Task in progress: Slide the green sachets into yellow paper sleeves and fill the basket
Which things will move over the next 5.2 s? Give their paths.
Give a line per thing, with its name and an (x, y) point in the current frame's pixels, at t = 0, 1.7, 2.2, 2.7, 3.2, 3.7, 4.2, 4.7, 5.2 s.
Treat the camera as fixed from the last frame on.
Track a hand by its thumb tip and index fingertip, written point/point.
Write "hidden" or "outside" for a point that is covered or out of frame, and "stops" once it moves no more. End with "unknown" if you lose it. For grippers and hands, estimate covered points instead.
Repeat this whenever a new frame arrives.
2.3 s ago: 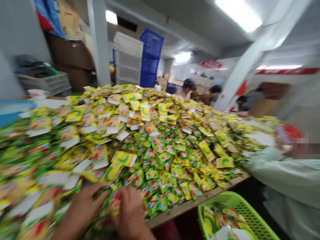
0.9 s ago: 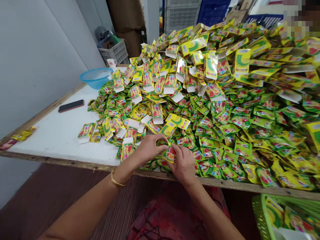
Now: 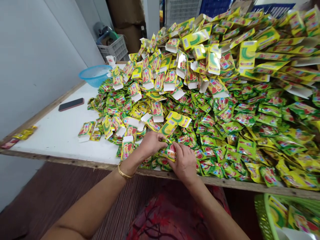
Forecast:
yellow paper sleeve: (168, 128) (169, 128) (171, 130) (199, 141) (225, 173) (226, 162) (212, 158) (212, 158) (203, 155)
left hand: (166, 145)/(165, 146) (166, 138)/(165, 124) (170, 139)/(168, 123) (186, 142)/(193, 136) (233, 155)/(235, 147) (204, 135)/(210, 136) (179, 130)/(174, 122) (183, 138)/(184, 127) (179, 122)/(176, 128)

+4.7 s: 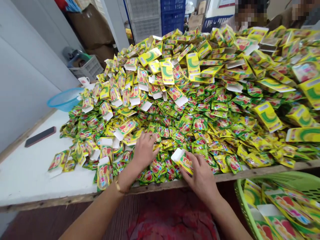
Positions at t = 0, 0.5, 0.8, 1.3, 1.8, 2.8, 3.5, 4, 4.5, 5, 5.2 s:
yellow paper sleeve: (183, 161) (174, 161) (167, 160) (159, 169) (160, 165) (163, 162) (165, 164) (168, 166) (193, 176) hidden hidden
yellow-green sachet: hidden (150, 139) (143, 141) (154, 148) (153, 149) hidden hidden hidden hidden hidden hidden
left hand: (156, 147)/(156, 136) (149, 134)/(149, 140) (142, 133)/(139, 142) (155, 144)/(154, 149) (158, 147)/(157, 145) (161, 149)/(162, 153) (158, 157)/(162, 150) (166, 164)/(172, 166) (174, 164)/(179, 166) (168, 143)/(168, 144) (174, 147)/(171, 148)
right hand: (182, 167)/(185, 154) (173, 166)/(175, 150) (165, 166)/(168, 150) (159, 173)/(160, 155) (158, 169)/(161, 151) (161, 165)/(162, 148) (162, 168)/(166, 150) (167, 169)/(171, 152) (194, 182)/(201, 164) (235, 187)/(243, 170) (201, 172)/(202, 158)

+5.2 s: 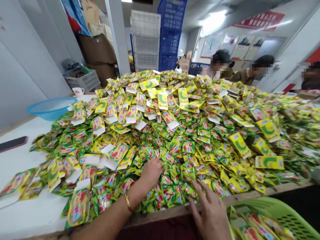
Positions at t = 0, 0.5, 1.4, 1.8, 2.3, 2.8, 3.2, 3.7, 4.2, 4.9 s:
yellow paper sleeve: (170, 119) (169, 119) (153, 175) (149, 178) (148, 183) (147, 185) (149, 186) (149, 185) stops
yellow-green sachet: hidden (139, 158) (136, 175) (135, 172) (143, 172) (142, 175) hidden hidden hidden hidden
left hand: (164, 169)/(162, 169) (142, 160)/(141, 149) (137, 176)/(137, 165) (135, 174)/(134, 165) (142, 173)/(145, 167) (142, 176)/(146, 173) (147, 171)/(152, 168) (146, 173)/(148, 168) (147, 177)/(145, 179) (148, 179)/(143, 186)
right hand: (190, 197)/(191, 181) (173, 127)/(174, 117) (162, 186)/(153, 170) (151, 184)/(151, 169) (147, 186)/(148, 168) (145, 189)/(147, 170) (145, 189)/(149, 169) (145, 189)/(149, 169) (146, 188)/(151, 168) (147, 187)/(152, 168)

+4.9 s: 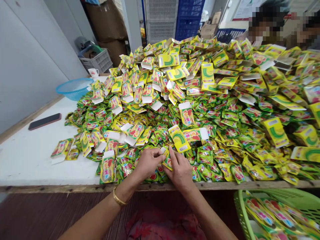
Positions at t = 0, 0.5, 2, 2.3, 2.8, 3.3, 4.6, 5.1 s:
yellow paper sleeve: (179, 139) (179, 139) (179, 139) (179, 139) (179, 139) (179, 138) (170, 142) (168, 147)
left hand: (165, 157)/(161, 162) (166, 159)/(162, 166) (151, 155)/(152, 151) (154, 157)/(153, 157) unknown
right hand: (163, 163)/(169, 147) (164, 163)/(171, 146) (220, 188)/(223, 170) (213, 155)/(213, 146) (213, 144)/(215, 147) (204, 148)/(202, 154) (176, 152)/(178, 150) unknown

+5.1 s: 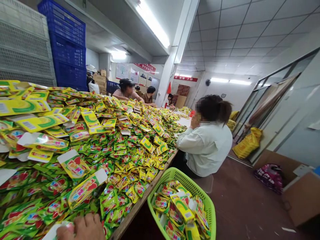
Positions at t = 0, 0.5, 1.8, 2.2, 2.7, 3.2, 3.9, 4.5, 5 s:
yellow paper sleeve: (45, 239) outside outside outside outside outside outside outside outside

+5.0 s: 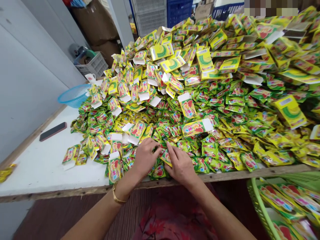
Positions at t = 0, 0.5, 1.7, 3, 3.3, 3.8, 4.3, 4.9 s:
yellow paper sleeve: (166, 157) (167, 159) outside hidden hidden hidden hidden hidden
yellow paper sleeve: (198, 127) (198, 127) (198, 127) (186, 148) (179, 147) (175, 160) (172, 156) (171, 163)
left hand: (161, 148)/(161, 149) (166, 153)/(168, 159) (172, 136)/(172, 137) (165, 142)/(162, 139) (162, 142)/(160, 135) (167, 150)/(170, 145) (167, 145)/(168, 139) (168, 153)/(171, 155)
right hand: (167, 161)/(167, 143) (166, 161)/(168, 144) (305, 216)/outside (183, 149)/(181, 139) (182, 156)/(174, 143) (177, 167)/(174, 148) (172, 164)/(172, 145) (169, 166)/(171, 150)

